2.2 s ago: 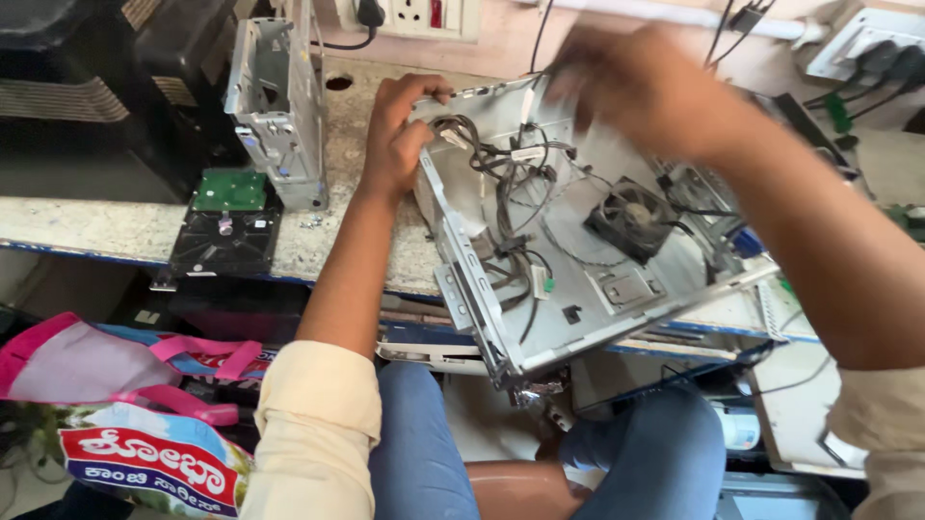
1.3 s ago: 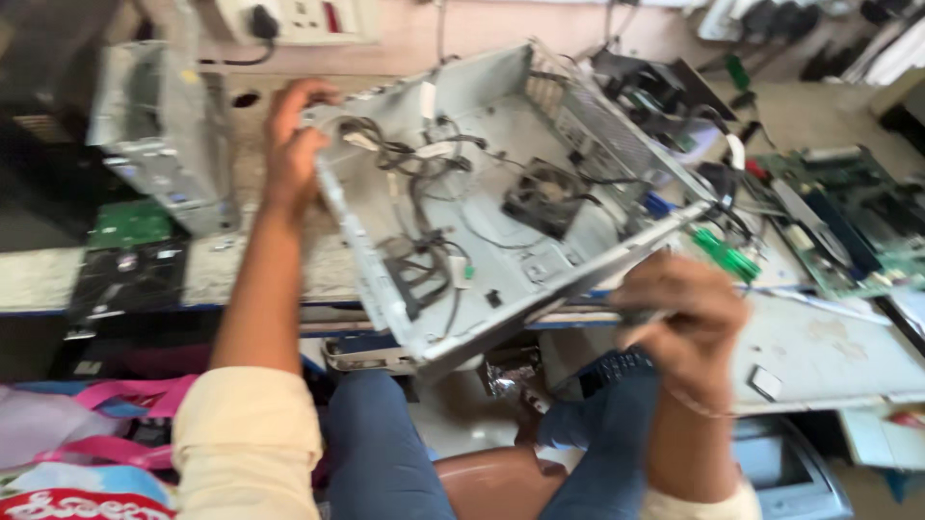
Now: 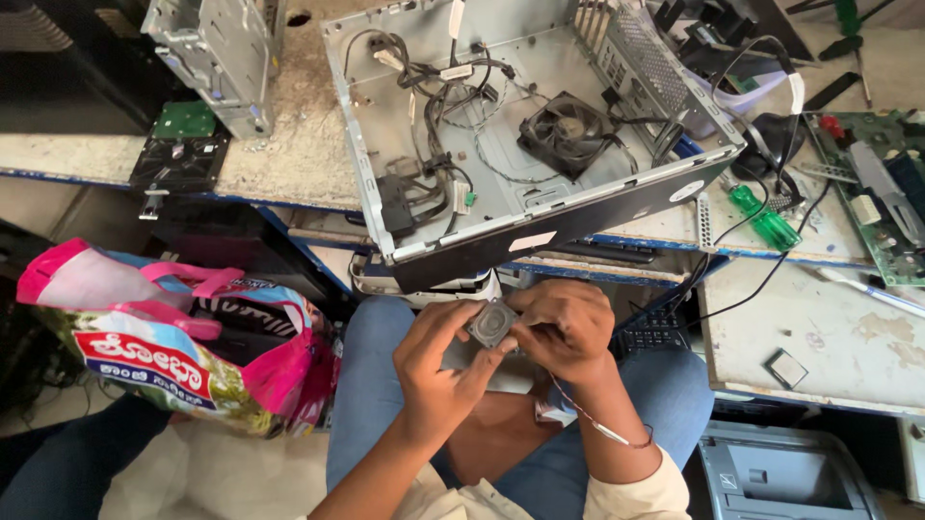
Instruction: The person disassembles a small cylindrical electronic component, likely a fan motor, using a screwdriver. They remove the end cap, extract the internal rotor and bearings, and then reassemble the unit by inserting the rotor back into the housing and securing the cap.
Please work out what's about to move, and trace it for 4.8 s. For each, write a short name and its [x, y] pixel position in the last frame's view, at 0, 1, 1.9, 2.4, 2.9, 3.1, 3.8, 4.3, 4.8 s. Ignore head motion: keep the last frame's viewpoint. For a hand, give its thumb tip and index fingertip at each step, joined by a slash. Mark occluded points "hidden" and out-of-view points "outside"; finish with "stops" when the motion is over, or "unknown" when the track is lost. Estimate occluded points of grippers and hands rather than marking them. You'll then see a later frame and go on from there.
small square speaker with wire: [491, 324] [532, 260] [522, 261] [516, 249] [513, 246] [515, 246] [514, 265] stops
left hand: [512, 339]/[480, 300] [531, 289]/[525, 241] [533, 299]/[533, 223] [514, 267]/[527, 210] [523, 269]/[515, 211] [525, 273]/[515, 212] [530, 289]/[516, 241] [530, 283]/[513, 252] [520, 278]/[518, 251]
right hand: [503, 317]/[532, 312] [551, 281]/[561, 256] [547, 265]/[529, 259] [539, 273]/[537, 242] [546, 263]/[557, 251] [545, 262]/[561, 250] [535, 268]/[541, 261] stops

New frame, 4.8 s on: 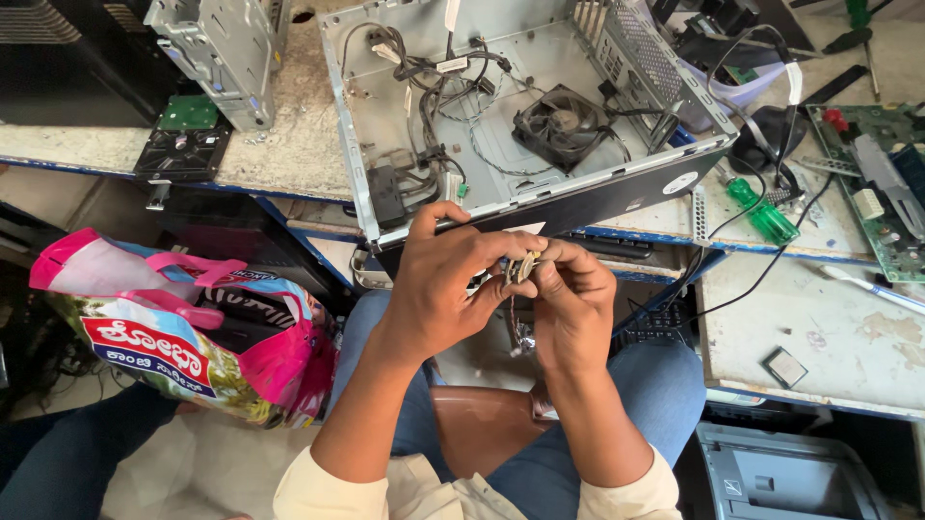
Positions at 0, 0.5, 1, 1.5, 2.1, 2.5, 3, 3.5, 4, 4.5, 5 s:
small square speaker with wire: [522, 266] [518, 257] [455, 217] [199, 269] [522, 332] [523, 327] [521, 324] [511, 303] [509, 264] [512, 268] [520, 296]
translucent green-handled screwdriver: [759, 209] [759, 209] [759, 209] [759, 209] [759, 209] [759, 209] [759, 209] [759, 209] [759, 209] [788, 220] outside
left hand: [524, 273]/[522, 244] [532, 286]/[523, 227] [463, 237]/[434, 192] [228, 291]/[186, 240] [533, 356]/[523, 296] [544, 358]/[528, 292] [549, 352]/[529, 287] [545, 323]/[517, 266] [535, 277]/[508, 238] [535, 289]/[511, 247] [541, 318]/[522, 274]
right hand: [544, 265]/[542, 258] [534, 265]/[547, 259] [556, 311]/[556, 297] [640, 275]/[633, 266] [634, 311]/[641, 289] [619, 306]/[619, 285] [550, 307]/[523, 278] [564, 284]/[540, 250] [736, 243]/[741, 233] [800, 239]/[831, 230] outside

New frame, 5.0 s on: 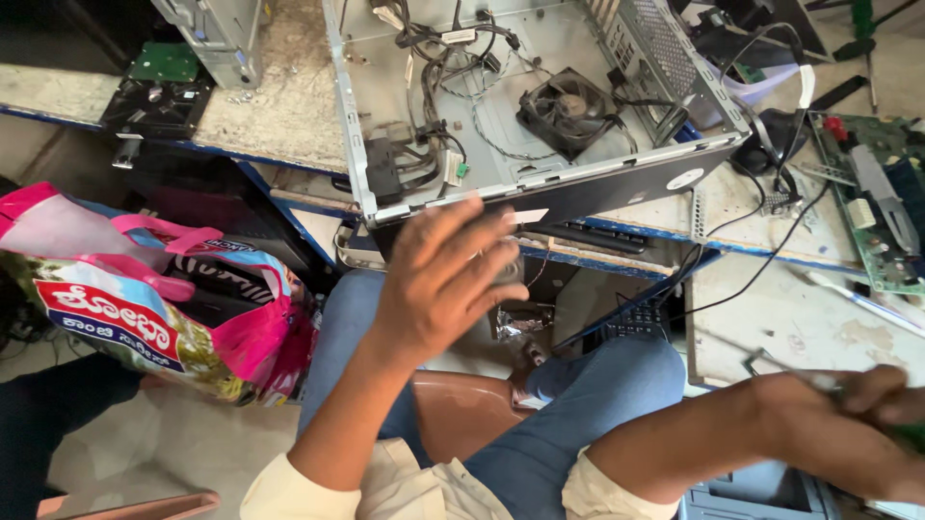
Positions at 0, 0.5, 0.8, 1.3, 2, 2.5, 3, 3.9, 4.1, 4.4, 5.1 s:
open computer case: [520, 98] [520, 98] [520, 98] [520, 98] [477, 5] [461, 4] [461, 2] [453, 44] stops
small square speaker with wire: [507, 270] [517, 303] [517, 304] [517, 264] [448, 167] [451, 135] [458, 122] [518, 145] stops
translucent green-handled screwdriver: [882, 415] [687, 388] [659, 400] [649, 346] [617, 163] [582, 157] [574, 149] [739, 237] [736, 252] [665, 129] [639, 136]
perforated metal slot cover: [698, 212] [698, 212] [698, 212] [698, 212] [698, 212] [698, 212] [698, 212] [698, 212] [698, 212] [704, 214] [719, 217]
left hand: [526, 293]/[512, 247] [538, 332]/[532, 279] [541, 331]/[535, 283] [534, 291]/[529, 245] [473, 185]/[461, 140] [474, 158]/[461, 111] [485, 143]/[470, 107] [513, 165]/[514, 130] [516, 157]/[515, 116] [508, 152]/[515, 123] [508, 157]/[518, 120]
right hand: outside/[895, 421] [868, 507]/[751, 443] [812, 517]/[705, 449] [766, 432]/[695, 386] [587, 151]/[635, 134] [557, 146]/[607, 134] [537, 142]/[599, 121] [794, 259]/[785, 274] [794, 250]/[787, 270] [709, 149]/[699, 167] [711, 221]/[736, 216]

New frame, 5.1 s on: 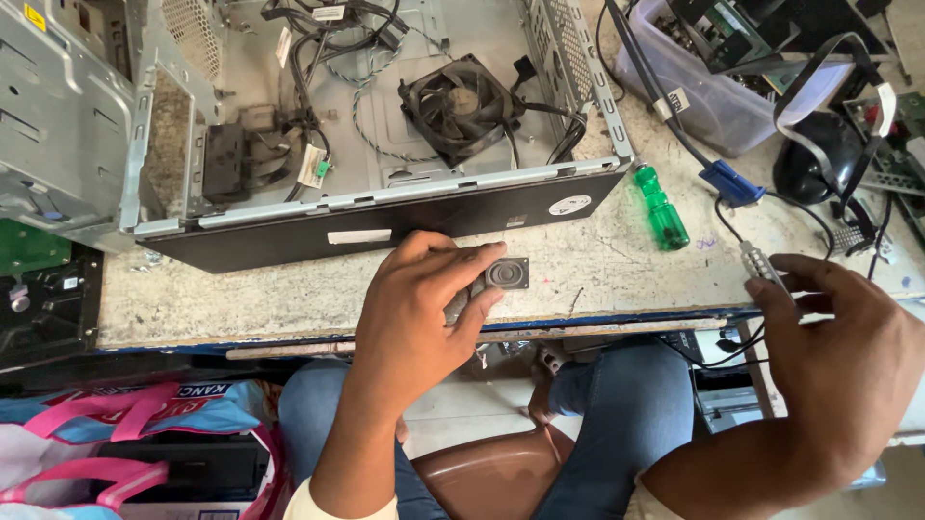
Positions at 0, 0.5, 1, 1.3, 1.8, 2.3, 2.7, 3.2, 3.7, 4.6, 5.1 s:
perforated metal slot cover: [763, 270] [679, 268] [556, 269] [547, 273] [549, 275] [561, 284] [562, 283] [593, 284] [569, 282] [565, 286] [563, 291]
left hand: [501, 295]/[501, 247] [504, 302]/[500, 255] [501, 300]/[494, 255] [512, 301]/[491, 255] [498, 305]/[491, 261] [494, 305]/[494, 265] stops
right hand: [757, 284]/[786, 270] [678, 278]/[679, 269] [547, 274]/[549, 249] [543, 270]/[539, 256] [546, 272]/[532, 252] [529, 272]/[533, 265] [529, 274]/[533, 269] [547, 275]/[553, 272] [541, 272]/[545, 264] [534, 277]/[536, 270] [531, 285]/[539, 277]

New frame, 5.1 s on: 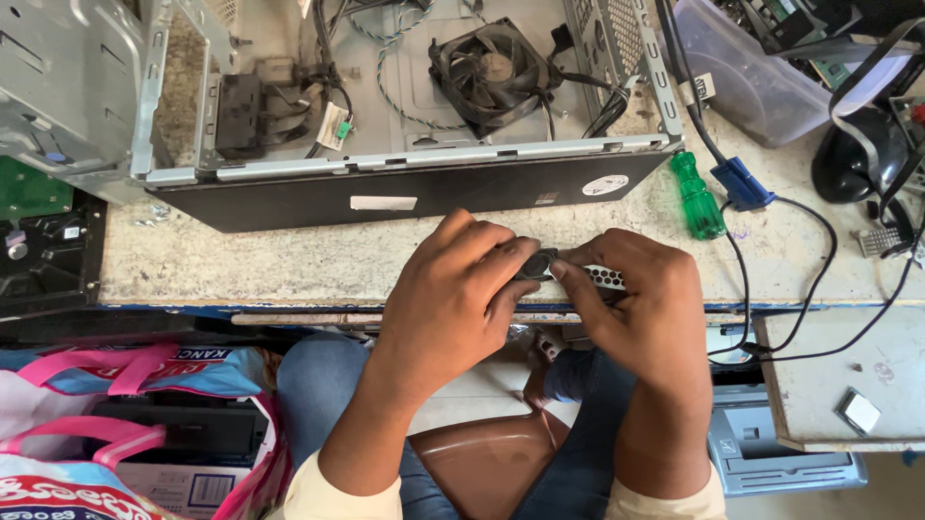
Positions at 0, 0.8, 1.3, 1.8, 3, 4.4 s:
left hand: [526, 287]/[532, 246] [530, 288]/[527, 246] [527, 288]/[526, 247] [523, 292]/[533, 250] [525, 292]/[530, 246] [537, 291]/[515, 256]

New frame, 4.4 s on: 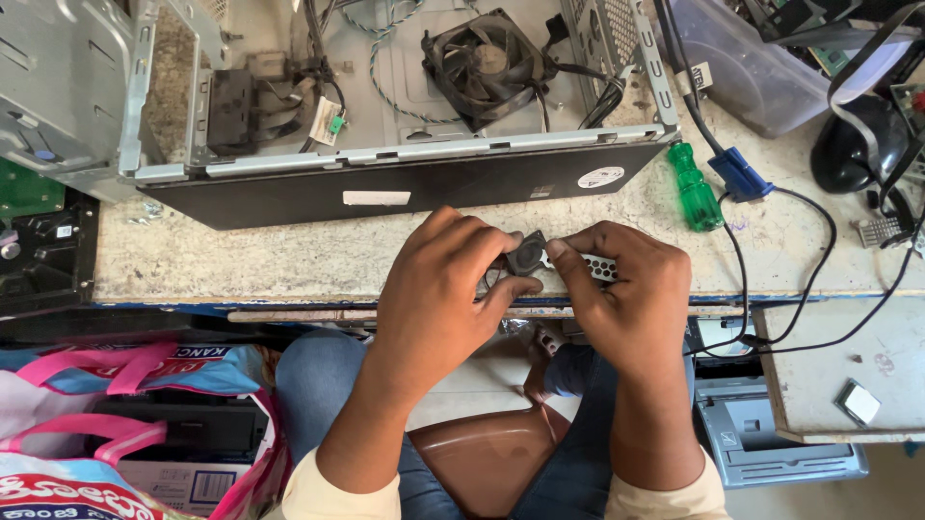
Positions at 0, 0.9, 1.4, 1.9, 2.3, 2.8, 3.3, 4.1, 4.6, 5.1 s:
left hand: [530, 284]/[508, 248] [527, 281]/[519, 229] [515, 290]/[530, 221] [521, 293]/[534, 227] [532, 296]/[532, 228] [528, 283]/[532, 219] [522, 280]/[533, 214] stops

